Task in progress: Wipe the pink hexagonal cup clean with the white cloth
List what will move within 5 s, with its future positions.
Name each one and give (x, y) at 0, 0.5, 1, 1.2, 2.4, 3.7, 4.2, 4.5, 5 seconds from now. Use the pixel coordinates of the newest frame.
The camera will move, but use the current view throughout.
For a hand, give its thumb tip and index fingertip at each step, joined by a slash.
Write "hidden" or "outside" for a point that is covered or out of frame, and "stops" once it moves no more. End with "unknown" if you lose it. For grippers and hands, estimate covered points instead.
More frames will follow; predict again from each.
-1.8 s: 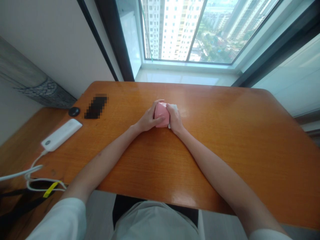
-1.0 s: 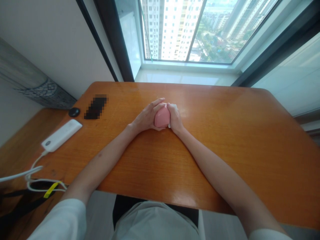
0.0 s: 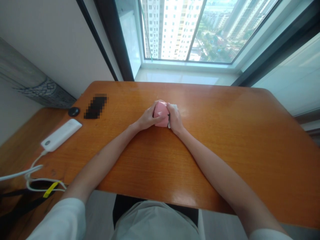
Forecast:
left hand: (165, 118)/(164, 103) (165, 123)/(163, 99) (164, 129)/(164, 102) (166, 128)/(165, 102) (164, 131)/(166, 103) (165, 121)/(163, 98) (164, 131)/(165, 103) (166, 127)/(165, 102) (164, 118)/(163, 104)

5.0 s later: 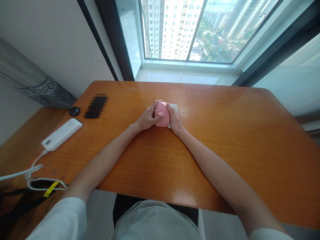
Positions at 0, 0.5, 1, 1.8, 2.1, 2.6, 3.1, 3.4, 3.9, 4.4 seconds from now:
left hand: (164, 118)/(164, 103) (165, 130)/(167, 102) (165, 128)/(165, 102) (166, 116)/(164, 104) (158, 111)/(160, 99) (156, 112)/(162, 101) (160, 115)/(165, 103) (162, 116)/(166, 103) (160, 112)/(166, 102) (162, 114)/(163, 102)

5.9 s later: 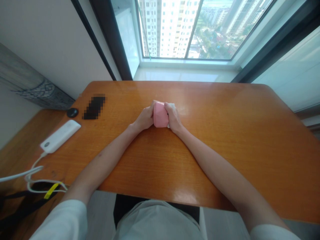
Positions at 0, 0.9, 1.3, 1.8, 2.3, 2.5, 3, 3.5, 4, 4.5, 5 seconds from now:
left hand: (162, 113)/(161, 109) (161, 118)/(163, 104) (161, 116)/(164, 102) (163, 111)/(163, 106) (157, 112)/(164, 102) (160, 113)/(165, 102) (160, 107)/(164, 104) (160, 110)/(162, 101) (161, 113)/(165, 104) (159, 110)/(163, 108) (159, 117)/(164, 103)

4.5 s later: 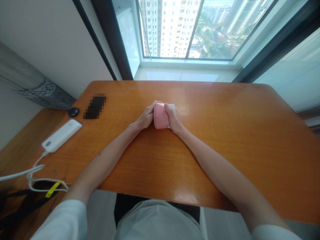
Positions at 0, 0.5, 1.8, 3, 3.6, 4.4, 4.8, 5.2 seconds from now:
left hand: (160, 110)/(163, 107) (160, 117)/(165, 103) (162, 118)/(166, 102) (163, 116)/(166, 101) (163, 109)/(163, 110) (163, 116)/(166, 104) (163, 111)/(162, 109) (162, 117)/(164, 102)

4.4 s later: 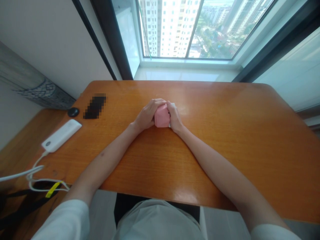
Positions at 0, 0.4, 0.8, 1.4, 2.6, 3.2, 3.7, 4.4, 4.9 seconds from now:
left hand: (163, 116)/(166, 103) (163, 111)/(162, 108) (162, 117)/(164, 102) (162, 110)/(164, 106) (163, 108)/(165, 106) (163, 119)/(165, 102) (162, 110)/(164, 106) (162, 118)/(167, 103) (164, 111)/(166, 105)

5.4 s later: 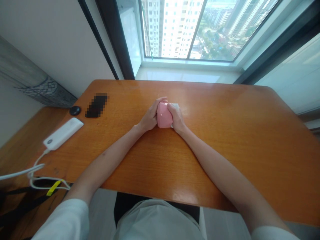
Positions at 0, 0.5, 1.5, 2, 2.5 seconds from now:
white cloth: (175, 109) (174, 123) (176, 121) stops
left hand: (166, 113)/(167, 101) (161, 124)/(169, 105) (159, 123)/(171, 102) (165, 124)/(170, 102) (168, 124)/(162, 101)
right hand: (168, 101)/(168, 113) (174, 97)/(168, 109) unknown

